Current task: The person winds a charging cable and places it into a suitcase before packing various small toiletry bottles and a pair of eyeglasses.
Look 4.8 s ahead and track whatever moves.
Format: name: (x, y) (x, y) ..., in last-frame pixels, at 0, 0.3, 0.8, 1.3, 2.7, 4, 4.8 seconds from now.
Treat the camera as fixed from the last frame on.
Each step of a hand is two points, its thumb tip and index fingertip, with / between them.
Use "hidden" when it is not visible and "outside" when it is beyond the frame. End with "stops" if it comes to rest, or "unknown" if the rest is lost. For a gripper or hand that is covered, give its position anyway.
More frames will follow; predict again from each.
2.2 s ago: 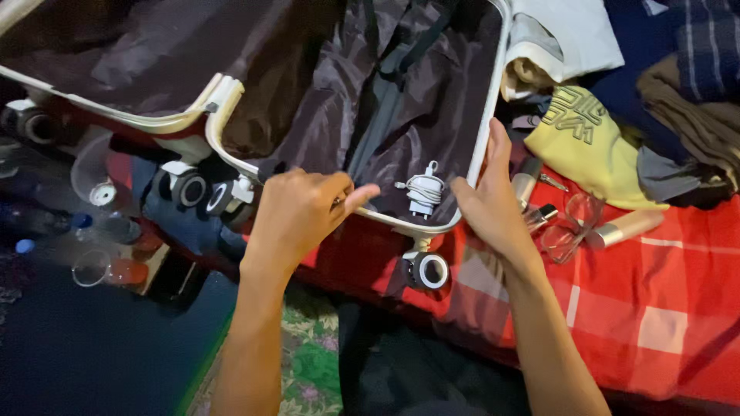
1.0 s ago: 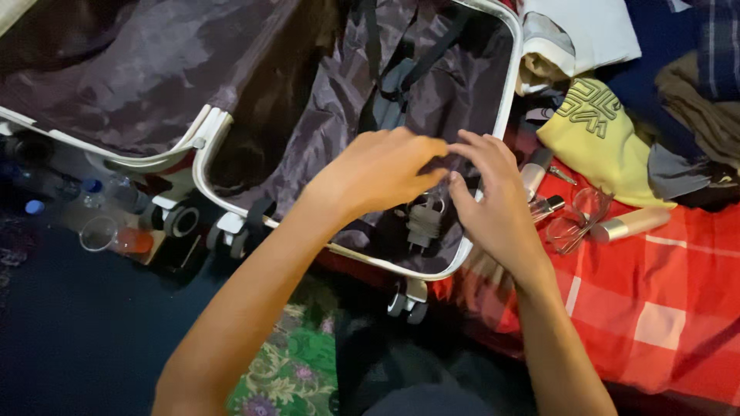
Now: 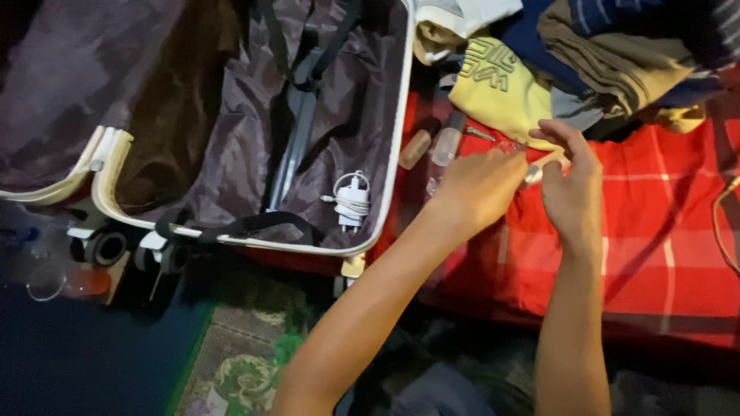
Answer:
tall frosted bottle with silver cap: (543, 166) (553, 156) (564, 163) (529, 182) (501, 181) (509, 183) (401, 136)
left hand: (510, 179)/(509, 172) (516, 181)/(519, 167) (511, 177)/(536, 139) (521, 181)/(526, 184) (492, 182)/(519, 176) (512, 189)/(510, 169) (410, 171)/(397, 116)
right hand: (552, 165)/(544, 122) (530, 195)/(530, 158) (554, 174)/(580, 148) (561, 163)/(574, 130) (523, 189)/(527, 163) (531, 186)/(532, 159) (417, 129)/(420, 80)

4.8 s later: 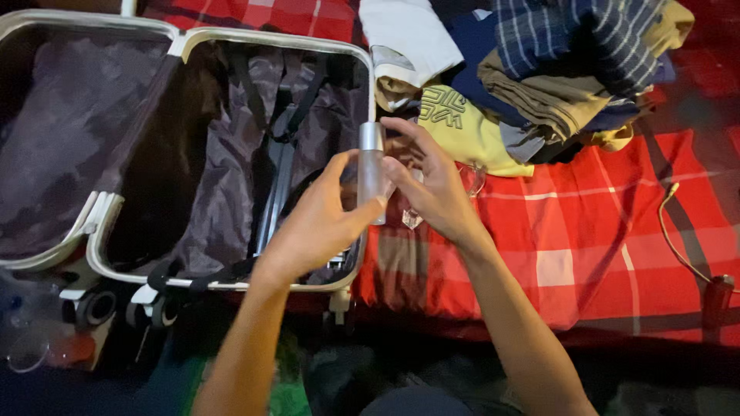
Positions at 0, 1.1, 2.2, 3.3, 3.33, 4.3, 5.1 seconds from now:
tall frosted bottle with silver cap: (371, 171) (334, 174) (343, 183) (354, 187) stops
square perfume bottle with black cap: (412, 215) (412, 215) (412, 215) (412, 215) (412, 215) hidden (449, 189)
left hand: (380, 200)/(367, 155) (333, 190)/(340, 176) (323, 192)/(332, 183) (371, 155)/(373, 145) (376, 155)/(378, 145) (450, 201)/(451, 182) (458, 188)/(452, 162)
right hand: (384, 164)/(383, 124) (337, 158)/(331, 135) (347, 162)/(344, 152) (399, 128)/(384, 104) (404, 129)/(389, 105) (491, 181)/(484, 166) (481, 192)/(481, 171)

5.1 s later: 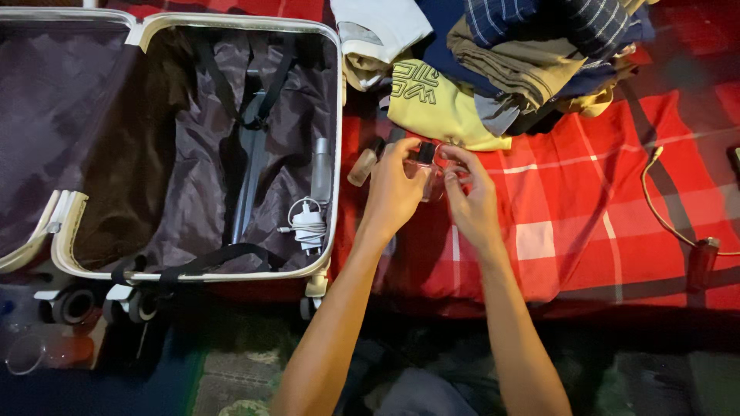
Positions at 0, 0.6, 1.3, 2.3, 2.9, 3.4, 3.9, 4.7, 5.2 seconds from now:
square perfume bottle with black cap: (421, 172) (437, 174) (441, 172) (443, 172) (441, 169) (410, 140) (323, 107) (313, 113) (325, 116)
left hand: (424, 169)/(416, 143) (427, 177)/(424, 160) (425, 197)/(427, 154) (427, 192)/(428, 155) (429, 180)/(429, 150) (390, 148)/(399, 111) (305, 120)/(307, 78) (302, 119)/(307, 97) (322, 124)/(321, 100)
right hand: (448, 172)/(446, 150) (438, 201)/(453, 157) (438, 200)/(457, 157) (436, 200)/(457, 154) (433, 200)/(459, 156) (420, 164)/(430, 120) (344, 107)/(336, 85) (331, 98)/(313, 85) (332, 107)/(323, 96)

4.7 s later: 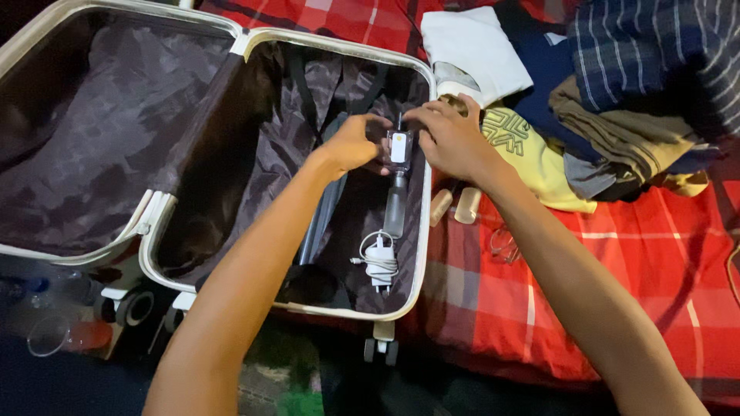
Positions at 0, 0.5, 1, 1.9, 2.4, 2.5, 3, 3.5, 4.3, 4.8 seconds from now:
thin-framed eyeglasses: (504, 244) (504, 244) (504, 244) (504, 244) (504, 244) (504, 244) (504, 244) (517, 237) (539, 225) (532, 217)
left hand: (384, 149)/(391, 126) (398, 154)/(399, 129) (393, 159)/(390, 144) (371, 149)/(368, 133) (373, 158)/(374, 133) (375, 152)/(376, 129) (476, 137)/(481, 130) (525, 210)/(519, 200) (542, 215)/(528, 213) (522, 214)/(532, 207)
right hand: (426, 136)/(408, 120) (417, 142)/(408, 128) (418, 147)/(406, 131) (411, 139)/(402, 90) (425, 128)/(420, 70) (430, 126)/(425, 73) (529, 150)/(524, 121) (569, 220)/(564, 202) (561, 234)/(554, 217) (556, 237)/(544, 223)

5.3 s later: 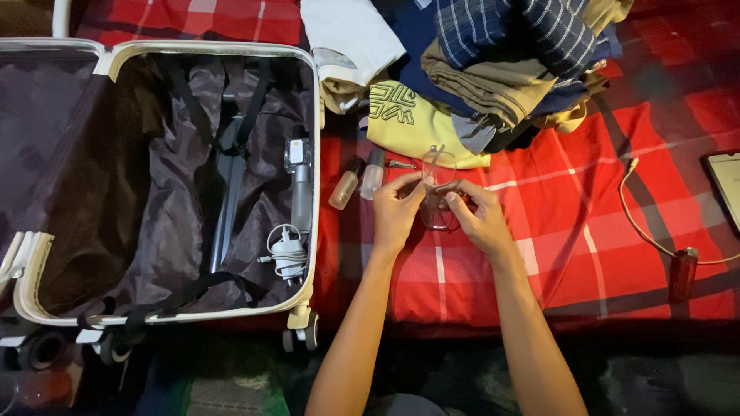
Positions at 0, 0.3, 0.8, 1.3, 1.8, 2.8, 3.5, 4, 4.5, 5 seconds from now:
thin-framed eyeglasses: (434, 190) (452, 192) (461, 187) (439, 177) (438, 181) (440, 183) (387, 168) (271, 145) (260, 111) (283, 100)
left hand: (427, 182)/(429, 174) (431, 188)/(440, 175) (440, 193)/(446, 175) (405, 174)/(403, 161) (389, 180)/(400, 159) (401, 184)/(413, 178) (369, 188)/(378, 162) (265, 144)/(272, 132) (266, 128)/(268, 120) (294, 113)/(298, 112)
right hand: (448, 195)/(439, 191) (457, 192)/(448, 183) (465, 187)/(464, 177) (479, 179)/(463, 181) (478, 177)/(458, 184) (474, 176)/(467, 163) (415, 144)/(412, 114) (292, 120)/(287, 89) (276, 107)/(270, 83) (298, 98)/(287, 78)

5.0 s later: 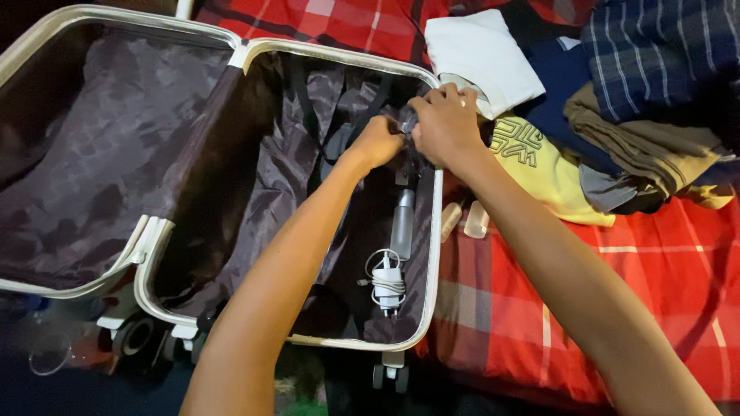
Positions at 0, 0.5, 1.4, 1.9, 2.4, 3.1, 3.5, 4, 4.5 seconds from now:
thin-framed eyeglasses: (407, 129) (404, 142) (398, 150) (400, 155) (405, 165) stops
left hand: (405, 140)/(405, 138) (401, 146)/(392, 136) (386, 142)/(381, 134) (393, 152)/(389, 151) (366, 127)/(363, 127) (394, 113)/(396, 105) (484, 117)/(483, 109) (521, 206)/(516, 192) (518, 209)/(515, 196)
right hand: (419, 129)/(413, 107) (420, 143)/(414, 124) (422, 153)/(409, 131) (420, 155)/(405, 136) (418, 129)/(414, 91) (428, 112)/(425, 90) (488, 122)/(482, 100) (546, 208)/(532, 188) (538, 227)/(533, 210)

